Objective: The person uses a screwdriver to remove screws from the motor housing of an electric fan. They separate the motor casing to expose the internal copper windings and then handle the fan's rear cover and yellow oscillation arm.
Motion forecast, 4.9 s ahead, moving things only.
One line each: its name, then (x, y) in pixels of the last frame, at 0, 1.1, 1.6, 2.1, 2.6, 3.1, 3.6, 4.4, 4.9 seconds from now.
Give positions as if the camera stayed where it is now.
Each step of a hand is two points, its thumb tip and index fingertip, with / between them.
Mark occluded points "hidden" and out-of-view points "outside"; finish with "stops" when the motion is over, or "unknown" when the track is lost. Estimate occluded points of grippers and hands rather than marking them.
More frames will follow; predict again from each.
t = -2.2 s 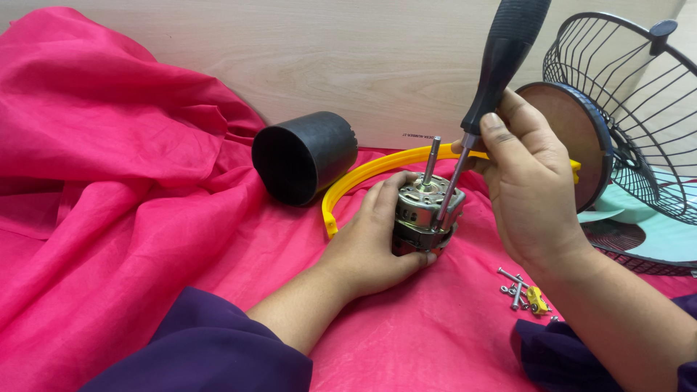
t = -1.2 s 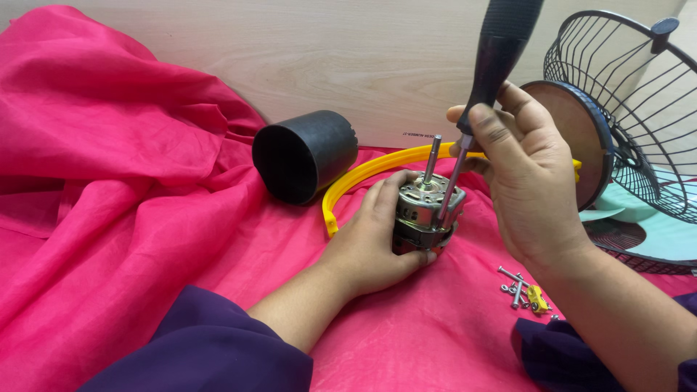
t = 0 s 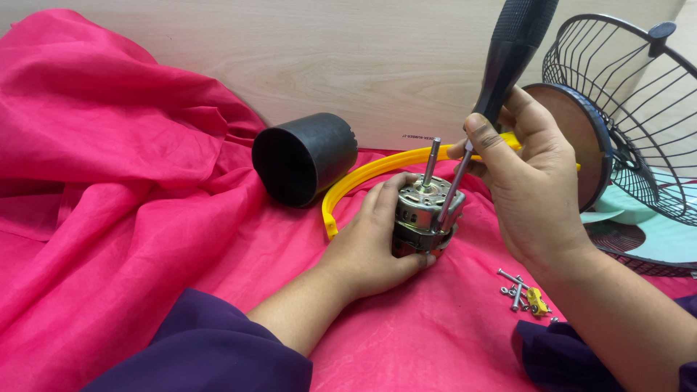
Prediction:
black-handled screwdriver: (493, 93) (500, 97) (499, 94) (507, 95) (510, 95) (500, 95) (501, 95) (527, 95) (468, 132)
right hand: (480, 122)/(482, 85) (501, 111)/(487, 80) (502, 115)/(489, 84) (507, 113)/(498, 83) (491, 111)/(491, 81) (487, 115)/(489, 80) (489, 111)/(489, 77) (530, 110)/(511, 89) (450, 158)/(454, 142)

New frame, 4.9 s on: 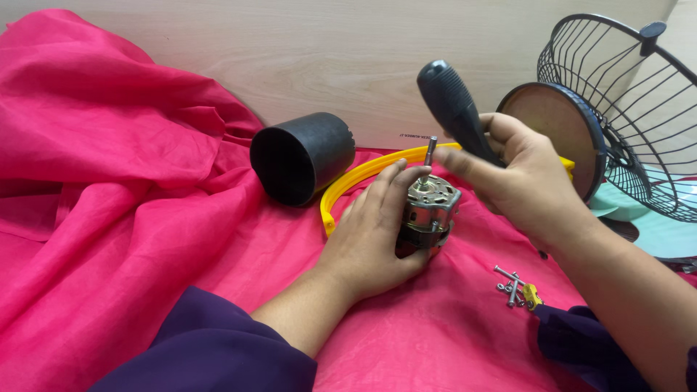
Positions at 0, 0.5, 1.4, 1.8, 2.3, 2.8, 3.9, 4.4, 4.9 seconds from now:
black-handled screwdriver: (466, 128) (462, 197) (451, 208) (461, 200) (487, 181) (505, 240) (460, 256) (457, 249) (491, 255)
metal motor front cover: (431, 201) (424, 214) (425, 189) (427, 213) (431, 205) (432, 202) (418, 194) (412, 192) (412, 190)
rotor with steel shaft: (428, 161) (429, 155) (428, 159) (430, 158) (432, 145) (428, 162) (424, 159) (419, 156) (418, 154)
stator with copper windings: (424, 233) (419, 233) (418, 236) (420, 233) (424, 234) (422, 233) (409, 222) (403, 219) (404, 218)
metal motor rear cover: (412, 248) (408, 248) (408, 247) (409, 246) (413, 248) (411, 248) (404, 236) (396, 230) (402, 232)
long silver screw: (435, 225) hidden hidden hidden (479, 222) (499, 269) (511, 279) stops
left hand: (433, 252)/(418, 164) (431, 250)/(420, 170) (438, 250)/(418, 178) (436, 249)/(417, 180) (431, 250)/(420, 183) (422, 254)/(426, 185) (420, 245)/(395, 172) (413, 239)/(374, 166) (420, 239)/(372, 171)
right hand: (448, 154)/(452, 138) (453, 228)/(442, 203) (449, 232)/(441, 204) (456, 219)/(450, 194) (481, 212)/(483, 201) (512, 269)/(516, 261) (457, 284)/(441, 268) (455, 273)/(443, 259) (487, 291)/(496, 282)

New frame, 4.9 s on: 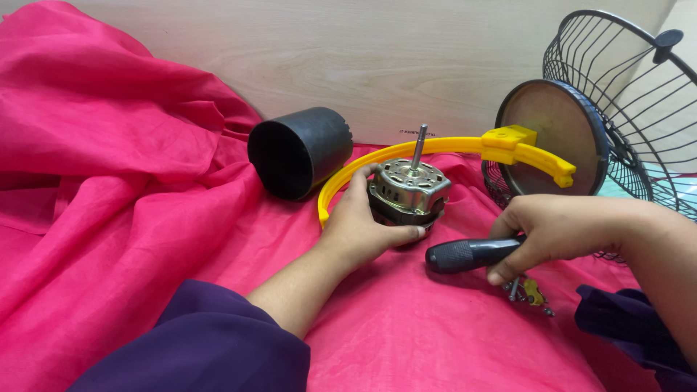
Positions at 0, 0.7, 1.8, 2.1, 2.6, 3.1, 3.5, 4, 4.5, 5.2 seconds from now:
black-handled screwdriver: (490, 252) (456, 165) (459, 175) (465, 172) (476, 161) (490, 148) (546, 123) (542, 144) (573, 138) (584, 125)
metal motor front cover: (412, 186) (419, 190) (412, 188) (412, 184) (418, 171) (418, 153) (421, 157) (440, 176) (438, 175) (447, 178)
rotor with steel shaft: (418, 150) (426, 166) hidden hidden (428, 148) (430, 124) (426, 125) (459, 150) stops
stator with copper windings: (403, 213) (403, 217) (405, 214) (408, 213) (422, 219) stops
metal motor rear cover: (401, 228) (421, 238) (425, 235) (421, 232) (414, 240) stops
long silver screw: (507, 270) (507, 270) (507, 270) (507, 270) (507, 270) (507, 270) (507, 270) (507, 270) (493, 256) (498, 259)
long silver screw: hidden hidden (534, 275) (534, 275) (532, 269) (525, 262) (504, 255) (492, 259) (476, 238) hidden
left hand: (420, 235)/(372, 167) (417, 232)/(379, 158) (436, 227)/(374, 188) (428, 221)/(386, 170) (422, 200)/(388, 151) (435, 193)/(370, 125) (430, 192)/(389, 136) (419, 184)/(404, 158) (419, 192)/(396, 157) (477, 243)/(458, 212)
right hand: (485, 287)/(494, 279) (410, 223)/(451, 163) (427, 200)/(433, 188) (432, 194)/(436, 180) (437, 178)/(441, 170) (447, 156)/(445, 142) (540, 83)/(501, 108) (538, 114)/(523, 160) (579, 102)/(552, 142) (625, 53)/(584, 132)

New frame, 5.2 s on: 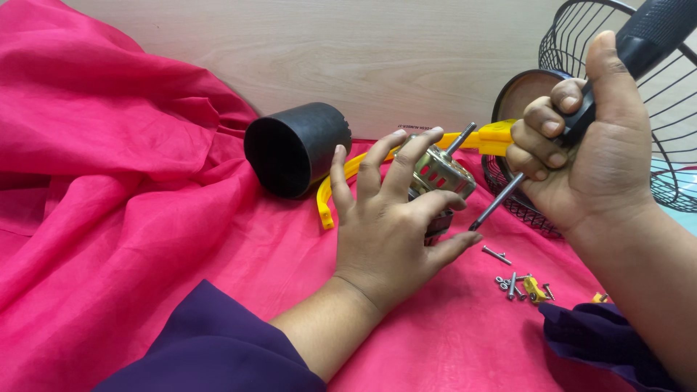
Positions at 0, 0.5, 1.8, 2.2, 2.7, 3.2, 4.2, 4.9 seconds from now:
black-handled screwdriver: (583, 118) (566, 113) (492, 178) (526, 220) (537, 160) (497, 159) (520, 132) (464, 180)
metal motor front cover: (444, 174) (444, 174) (444, 174) (444, 174) (433, 171) (428, 171) (431, 142) (384, 131)
rotor with steel shaft: (458, 142) (458, 142) (458, 142) (458, 142) (459, 152) (453, 146) (427, 179) (403, 170)
stator with copper windings: (436, 223) (436, 223) (436, 223) (436, 223) (414, 213) (423, 220) stops
long silver screw: hidden hidden (450, 213) (520, 258) (504, 279) stops
left hand: (475, 242)/(455, 210) (466, 254)/(442, 246) (462, 225)/(457, 204) (450, 223)/(421, 190) (436, 213)/(387, 148) (428, 210)/(401, 166) (445, 201)/(412, 166) (412, 168)/(404, 154)
right hand: (625, 43)/(583, 125) (562, 57)/(553, 114) (482, 226)/(475, 206) (528, 266)/(527, 251) (515, 185)/(511, 187) (450, 204)/(444, 159) (464, 138)/(480, 144) (466, 199)/(459, 164)

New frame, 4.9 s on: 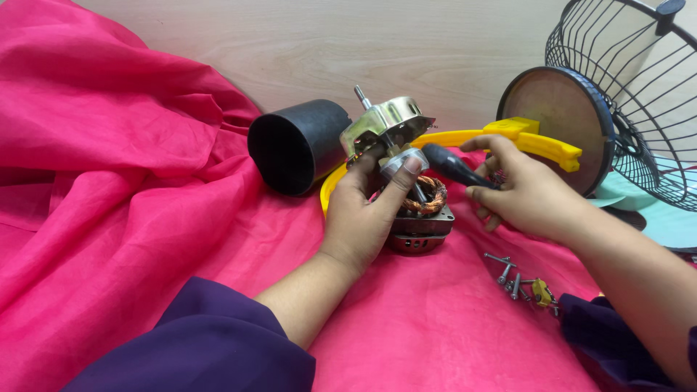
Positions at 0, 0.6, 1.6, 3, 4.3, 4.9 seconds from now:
black-handled screwdriver: (466, 176) (480, 217) stops
metal motor front cover: (386, 127) (393, 132) (449, 150) (413, 167) (391, 151) (368, 153)
rotor with steel shaft: (403, 166) (410, 174) (454, 193) (380, 153) (467, 207) (494, 175)
left hand: (412, 164)/(406, 150) (434, 181)/(400, 162) (456, 212)/(436, 201) (437, 185)/(409, 121) (398, 146)/(417, 137) (387, 152)/(359, 131)
right hand: (470, 196)/(463, 161) (463, 152)/(440, 165) (454, 164)/(439, 148) (433, 181)/(407, 164) (444, 181)/(409, 156) (481, 179)/(464, 155)

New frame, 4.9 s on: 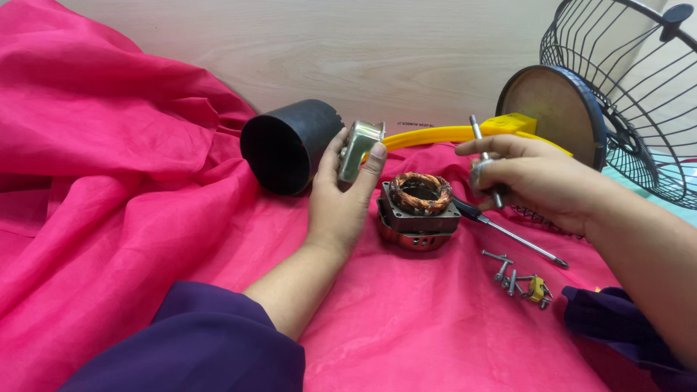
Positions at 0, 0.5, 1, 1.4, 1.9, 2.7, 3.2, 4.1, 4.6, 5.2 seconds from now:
metal motor front cover: (360, 152) (370, 165) (366, 175) (360, 182) (351, 184) (328, 191) (328, 191) (328, 191) (328, 191) (356, 193)
rotor with steel shaft: (486, 172) (462, 196) (456, 208) (456, 208) (456, 208) (456, 208) (456, 208) (456, 208) hidden hidden
stator with copper windings: (420, 201) (420, 201) (420, 203) (421, 202) (443, 175) (488, 154) (484, 171) (420, 205) (420, 227) (418, 224)
metal motor rear cover: (416, 236) (416, 236) (416, 236) (416, 236) (416, 236) (424, 231) (437, 256) (418, 273) stops
left hand: (379, 151)/(352, 131) (392, 174)/(347, 136) (366, 158)/(355, 151) (346, 162)/(344, 138) (426, 177)/(392, 130) (440, 264)/(428, 190) (460, 282)/(445, 264) (460, 235)/(428, 148) (434, 198)/(426, 167) (352, 150)/(346, 149)
right hand: (474, 177)/(458, 153) (457, 222)/(443, 176) (423, 230)/(434, 158) (416, 223)/(421, 167) (454, 157)/(439, 143) (508, 118)/(497, 134) (476, 154)/(489, 163) (413, 232)/(423, 173) (474, 154)/(466, 145) (525, 146)/(536, 118)

